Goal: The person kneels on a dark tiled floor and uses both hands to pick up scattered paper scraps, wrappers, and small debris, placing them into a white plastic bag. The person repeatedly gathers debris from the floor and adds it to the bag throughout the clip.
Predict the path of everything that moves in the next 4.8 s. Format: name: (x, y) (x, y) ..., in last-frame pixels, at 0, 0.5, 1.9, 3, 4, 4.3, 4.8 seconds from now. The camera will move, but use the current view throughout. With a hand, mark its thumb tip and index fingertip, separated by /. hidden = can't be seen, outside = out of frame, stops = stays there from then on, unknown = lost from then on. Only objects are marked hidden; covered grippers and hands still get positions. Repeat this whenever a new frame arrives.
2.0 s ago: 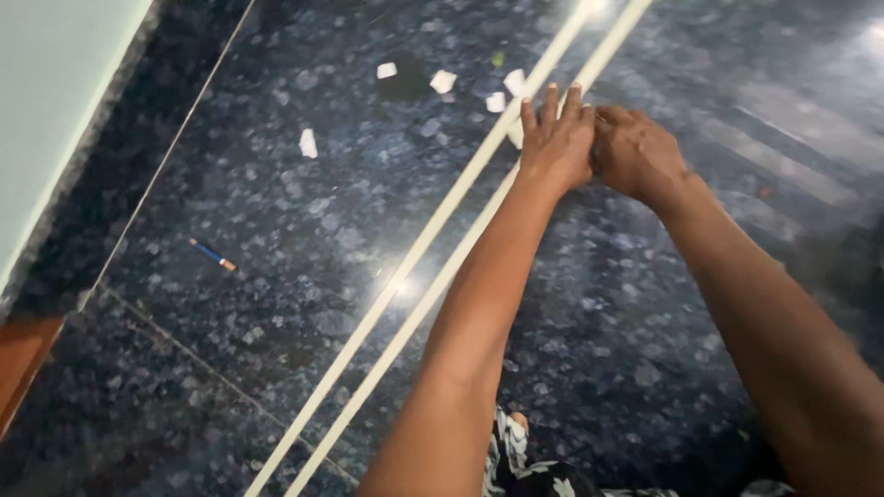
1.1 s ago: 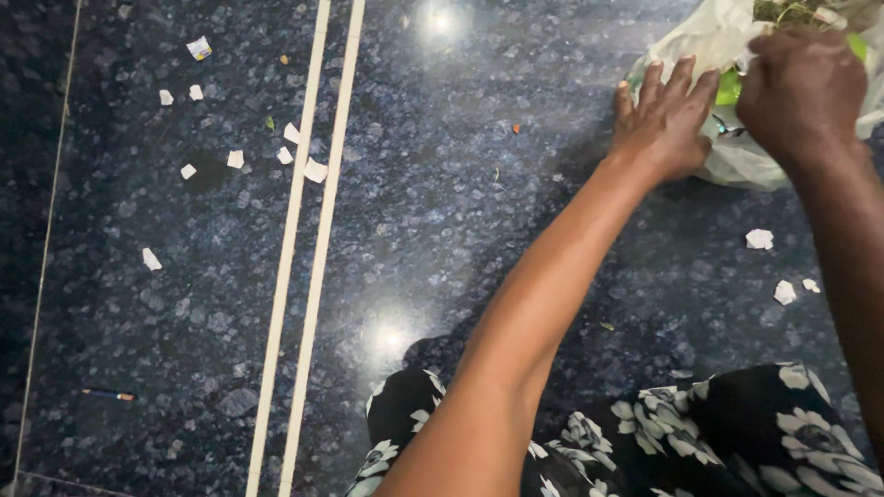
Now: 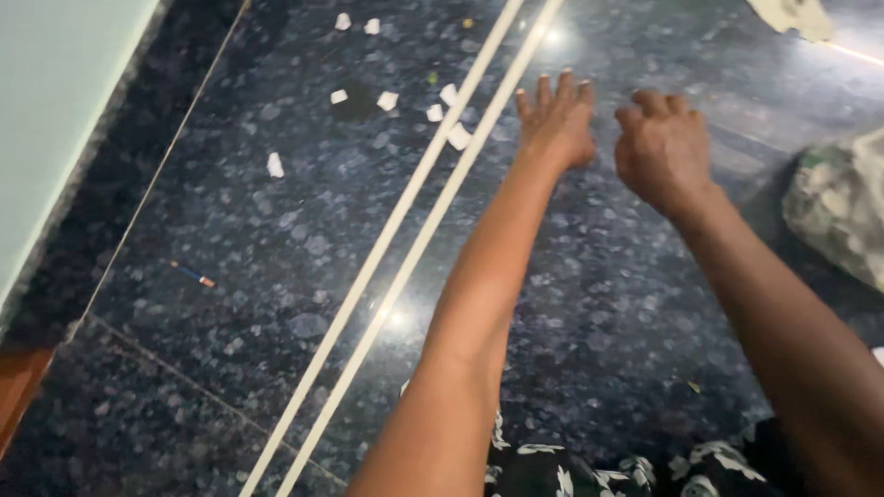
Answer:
left hand: (579, 141)/(586, 81) (474, 150)/(470, 107) (660, 99)/(657, 93) outside outside/(879, 337) outside outside
right hand: (631, 136)/(624, 120) (498, 168)/(476, 149) (689, 133)/(670, 106) outside outside outside outside

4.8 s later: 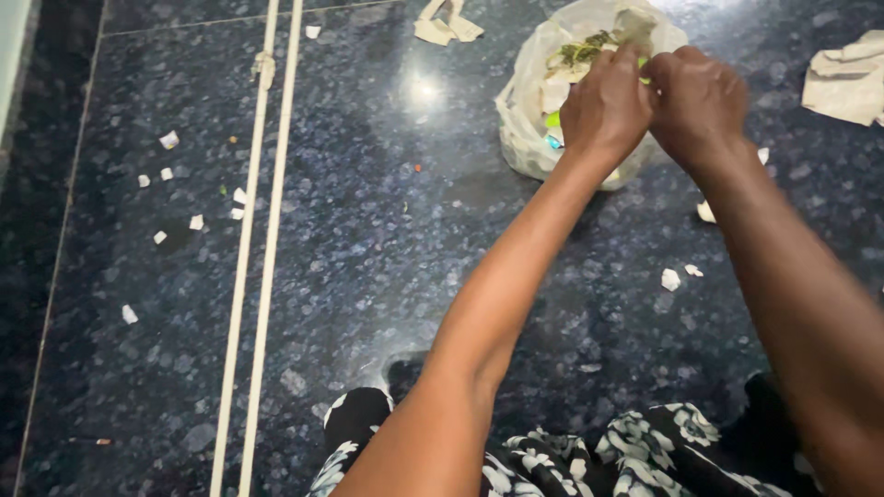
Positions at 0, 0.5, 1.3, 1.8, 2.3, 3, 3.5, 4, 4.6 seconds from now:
crumpled white paper wad: (706, 211) (706, 211) (680, 171) (617, 65) (563, 98) (563, 98) (563, 98) (563, 98) hidden
rounded white paper scrap: (670, 279) (670, 279) (670, 279) (670, 279) (670, 279) (666, 229) hidden hidden hidden
left hand: (643, 83)/(639, 42) (688, 126)/(694, 104) (686, 182)/(684, 158) (634, 69)/(618, 32) (669, 118)/(673, 89) (666, 229)/(656, 235) (732, 160)/(724, 137) (534, 56)/(527, 51) (382, 38)/(395, 50)
right hand: (645, 84)/(650, 77) (686, 125)/(687, 119) (680, 175)/(682, 161) (635, 75)/(637, 37) (672, 122)/(669, 97) (651, 248)/(659, 244) (715, 137)/(696, 148) (630, 63)/(628, 52) (443, 101)/(445, 88)

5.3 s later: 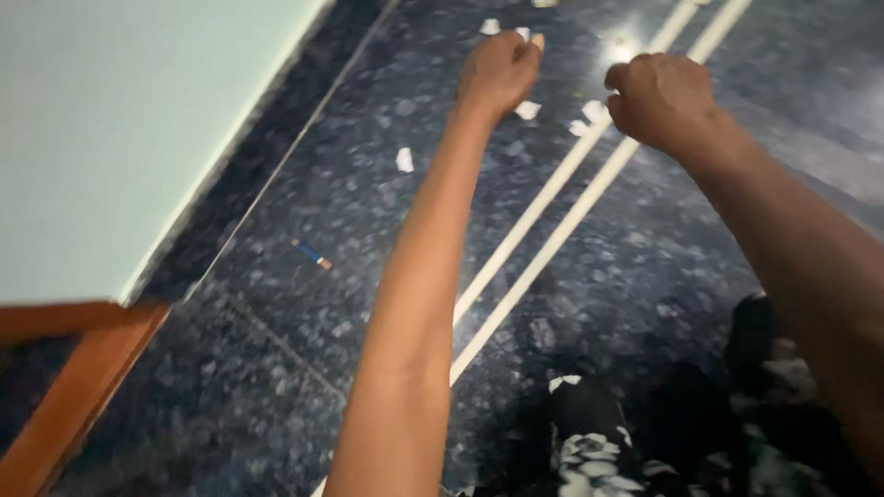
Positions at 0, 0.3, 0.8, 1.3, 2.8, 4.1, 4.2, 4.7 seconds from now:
oblong white paper scrap: (405, 160) (405, 160) (405, 160) (363, 125) hidden hidden hidden hidden
left hand: (539, 41)/(527, 56) (457, 64)/(448, 79) (389, 167)/(387, 146) (396, 169)/(380, 135) outside outside outside (540, 59)/(544, 45)
right hand: (618, 98)/(615, 83) (529, 119)/(525, 104) (454, 182)/(435, 159) (407, 158)/(387, 141) outside outside outside (664, 79)/(662, 76)

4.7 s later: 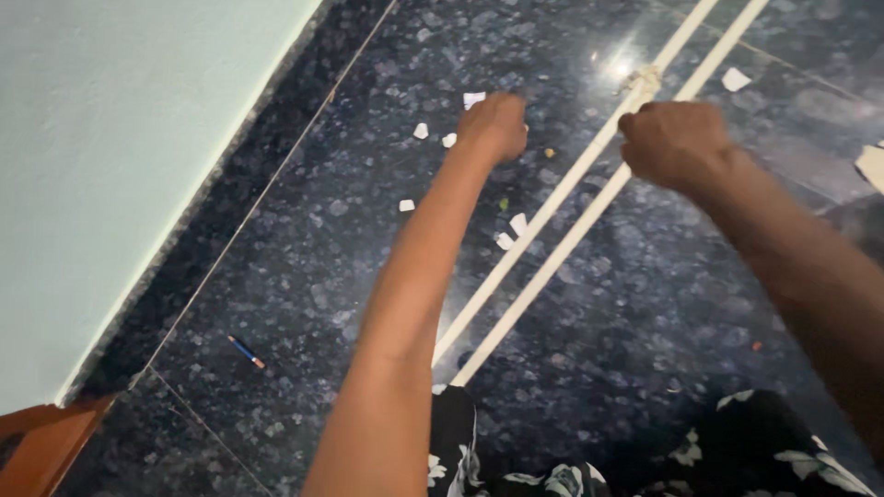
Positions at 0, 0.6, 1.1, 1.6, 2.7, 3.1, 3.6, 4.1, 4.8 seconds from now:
printed square paper scrap: (474, 101) (474, 101) (495, 115) hidden hidden hidden hidden hidden hidden
small white paper scrap: (449, 139) (449, 139) (449, 139) (449, 139) (449, 139) (449, 139) (449, 139) (454, 111) (561, 94)
left hand: (514, 129)/(516, 116) (461, 130)/(466, 92) (488, 162)/(494, 118) (614, 205)/(626, 173) outside (644, 150)/(660, 91) (456, 174)/(449, 126) (453, 171)/(447, 121) (545, 152)/(559, 91)
right hand: (638, 142)/(634, 138) (499, 155)/(485, 114) (512, 155)/(503, 133) (655, 186)/(649, 179) outside (721, 129)/(723, 119) (495, 169)/(474, 140) (471, 150)/(457, 123) (588, 126)/(570, 103)

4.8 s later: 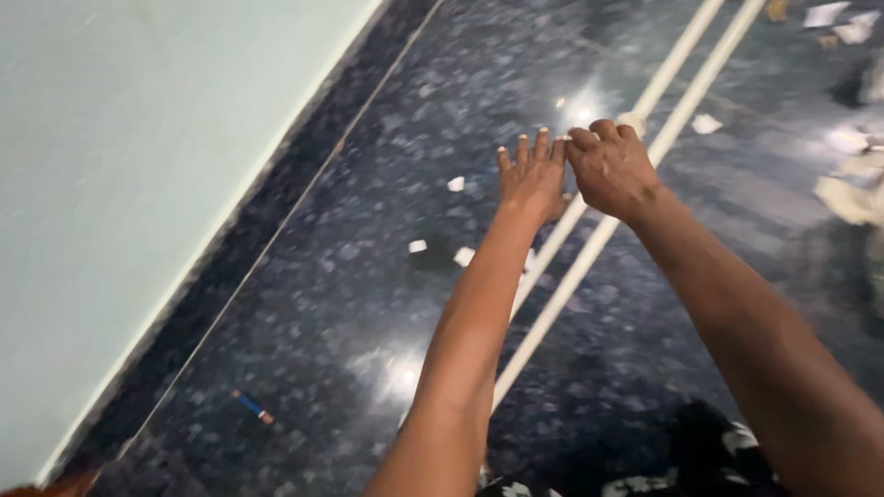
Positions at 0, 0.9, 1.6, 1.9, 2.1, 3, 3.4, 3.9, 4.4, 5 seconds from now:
small white paper scrap: (456, 184) (456, 184) (456, 184) (456, 184) (456, 184) (494, 162) hidden hidden hidden hidden
left hand: (548, 189)/(559, 134) outside (693, 199)/(713, 135) (526, 201)/(520, 151) (480, 211)/(476, 163) (501, 224)/(500, 169) (610, 217)/(626, 159) outside outside (690, 207)/(708, 141)
right hand: (588, 166)/(570, 146) outside (746, 150)/(733, 118) (585, 178)/(565, 152) (541, 196)/(518, 167) (525, 196)/(512, 178) (648, 179)/(640, 167) outside outside (747, 165)/(734, 150)

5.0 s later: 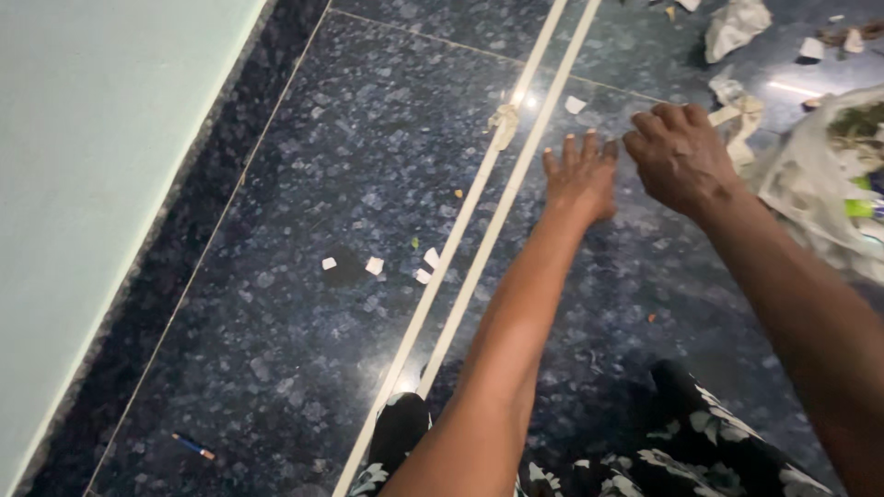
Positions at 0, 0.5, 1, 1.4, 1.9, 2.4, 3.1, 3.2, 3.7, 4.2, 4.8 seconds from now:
crumpled beige scrap: (504, 123) (504, 123) (499, 112) (566, 126) (811, 94) hidden hidden hidden hidden hidden hidden
small square white paper scrap: (329, 262) (329, 262) (329, 262) (329, 262) (329, 262) (329, 262) (329, 262) (329, 262) (335, 252) (341, 243) hidden
left hand: (604, 199)/(612, 136) (512, 188)/(513, 146) (515, 193)/(517, 148) (574, 202)/(572, 145) (759, 215)/(774, 134) (725, 220)/(747, 149) (514, 221)/(518, 162) (469, 224)/(470, 168) (352, 268)/(341, 234) (348, 276)/(340, 232) (407, 256)/(409, 202)
right hand: (646, 155)/(633, 141) (538, 161)/(522, 135) (523, 153)/(525, 133) (583, 140)/(587, 146) (796, 128)/(797, 127) (826, 148)/(819, 131) (593, 154)/(574, 131) (543, 164)/(529, 149) (404, 253)/(385, 239) (381, 263)/(364, 250) (431, 224)/(419, 216)

